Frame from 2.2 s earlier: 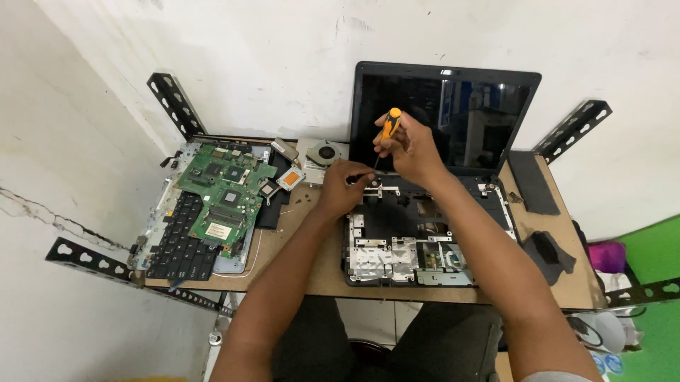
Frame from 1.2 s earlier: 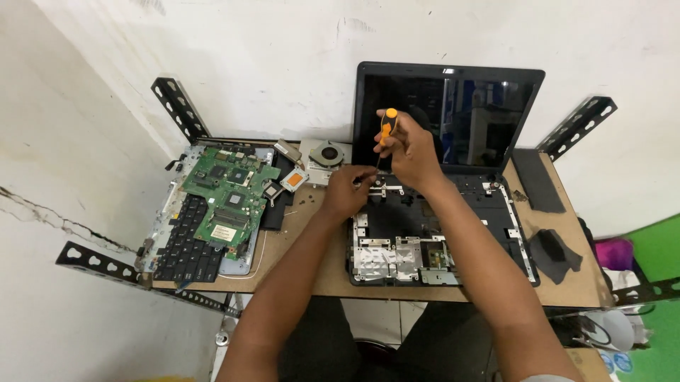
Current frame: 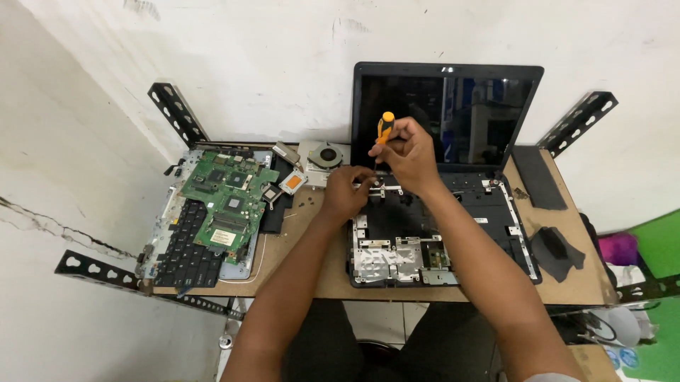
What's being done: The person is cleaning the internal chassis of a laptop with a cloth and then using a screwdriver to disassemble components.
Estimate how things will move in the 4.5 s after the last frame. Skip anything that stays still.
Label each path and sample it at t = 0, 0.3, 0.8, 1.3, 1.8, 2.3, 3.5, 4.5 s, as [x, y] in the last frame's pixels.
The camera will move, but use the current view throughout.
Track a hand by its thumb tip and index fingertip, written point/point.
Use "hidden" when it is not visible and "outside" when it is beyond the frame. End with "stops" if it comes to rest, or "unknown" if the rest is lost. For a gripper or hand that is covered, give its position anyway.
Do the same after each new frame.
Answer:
orange and black screwdriver: [381, 142] [377, 144] [377, 143] [366, 150] [375, 148] [380, 144] stops
right hand: [375, 144]/[386, 132] [375, 144]/[379, 135] [375, 145]/[376, 139] [363, 154]/[376, 148] [371, 150]/[374, 143] [383, 148]/[377, 131] [378, 149]/[374, 135] [373, 151]/[382, 137]

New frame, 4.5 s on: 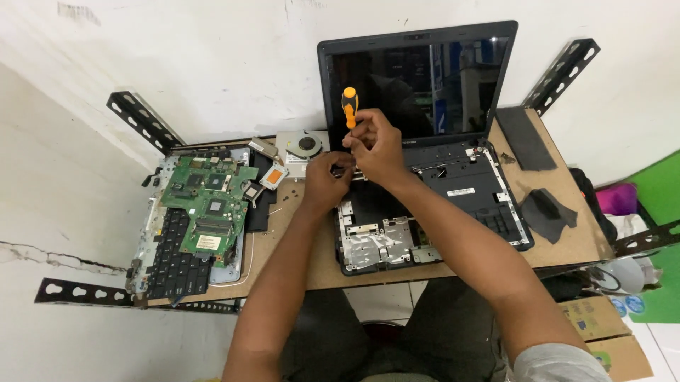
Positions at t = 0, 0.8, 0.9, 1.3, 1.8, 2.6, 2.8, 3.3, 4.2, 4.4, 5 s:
orange and black screwdriver: [351, 125] [357, 123] [358, 122] [358, 121] [364, 117] [370, 113] [370, 113] [366, 117] [361, 124] stops
right hand: [345, 135]/[353, 119] [354, 133]/[345, 113] [355, 132]/[350, 104] [358, 132]/[354, 101] [365, 127]/[361, 96] [372, 124]/[365, 98] [372, 124]/[365, 99] [368, 127]/[357, 106] [351, 135]/[363, 136] [354, 136]/[365, 136] [358, 132]/[368, 137]

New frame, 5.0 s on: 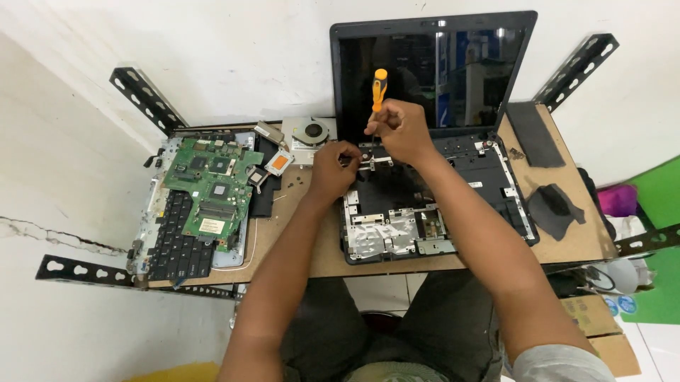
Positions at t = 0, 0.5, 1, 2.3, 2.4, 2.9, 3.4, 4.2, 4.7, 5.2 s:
right hand: [368, 119]/[378, 125] [361, 121]/[367, 121] [369, 117]/[371, 118] [363, 107]/[386, 68] [364, 104]/[384, 65] [369, 100]/[388, 64] [367, 105]/[375, 62] [372, 110]/[383, 108] [376, 107]/[369, 97] [389, 92]/[381, 104]

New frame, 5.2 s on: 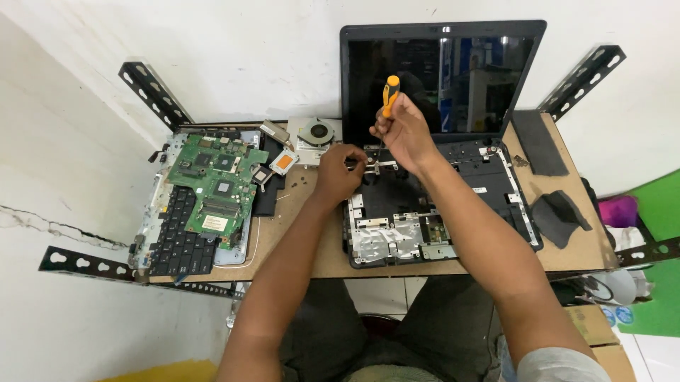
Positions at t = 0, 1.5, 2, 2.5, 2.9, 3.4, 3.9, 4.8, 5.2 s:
left hand: [364, 160]/[367, 158] [369, 159]/[371, 156] [369, 158]/[371, 156] [370, 158]/[370, 157] [364, 136]/[363, 119] [397, 85]/[404, 74] [410, 95]/[407, 81] [401, 93]/[399, 80] [398, 89]/[390, 91]
right hand: [398, 96]/[389, 108] [397, 100]/[389, 101] [396, 103]/[387, 105] [398, 103]/[387, 106] [393, 107]/[380, 113] [386, 112]/[377, 118] [379, 123]/[392, 129] [378, 122]/[382, 131] [381, 118]/[385, 135]

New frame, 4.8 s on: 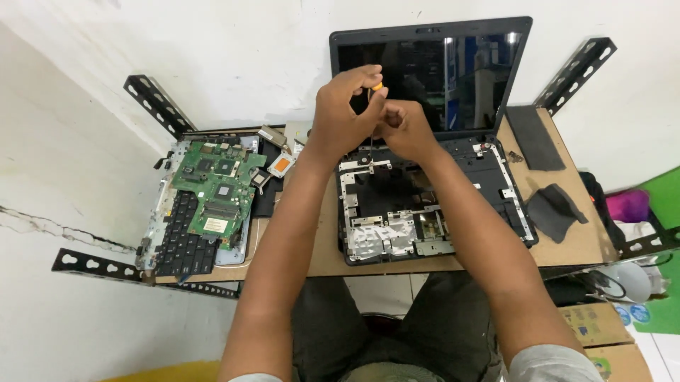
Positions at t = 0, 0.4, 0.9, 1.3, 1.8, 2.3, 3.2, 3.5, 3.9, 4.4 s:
left hand: [384, 92]/[382, 80] [381, 89]/[372, 90] [386, 91]/[378, 87] [380, 90]/[366, 94] [397, 93]/[382, 91] [392, 95]/[386, 82] [382, 103]/[374, 67] [354, 133]/[360, 118] [364, 163]/[366, 150] [363, 161]/[365, 155]
right hand: [366, 121]/[371, 130] [369, 118]/[373, 134] [373, 120]/[370, 133] [370, 127]/[372, 136] [370, 125]/[381, 131] [368, 129]/[368, 132] [370, 127]/[363, 132] [374, 122]/[370, 128] [375, 121]/[366, 120] [377, 121]/[366, 117]

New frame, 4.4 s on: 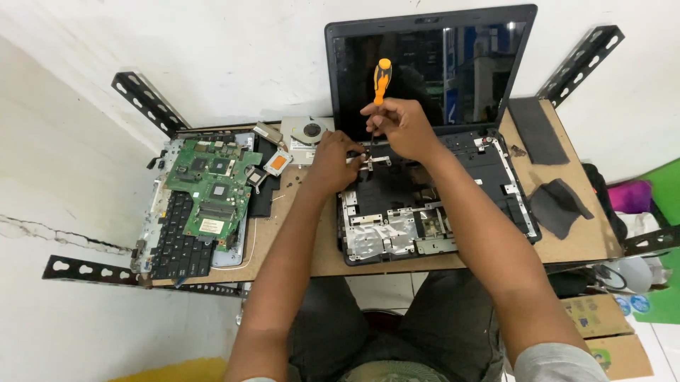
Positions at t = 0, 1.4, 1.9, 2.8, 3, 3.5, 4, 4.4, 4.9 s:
orange and black screwdriver: [377, 104] [400, 84] [405, 80] [411, 74] [421, 70] [416, 73] [413, 75] [414, 71] [430, 74]
left hand: [361, 158]/[363, 152] [363, 158]/[369, 148] [367, 166]/[378, 160] [371, 151]/[379, 145] stops
right hand: [375, 116]/[364, 112] [391, 99]/[381, 91] [396, 95]/[387, 89] [401, 90]/[393, 83] [409, 79]/[402, 79] [407, 84]/[398, 82] [404, 86]/[398, 88] [407, 82]/[399, 78] [420, 88]/[410, 88]

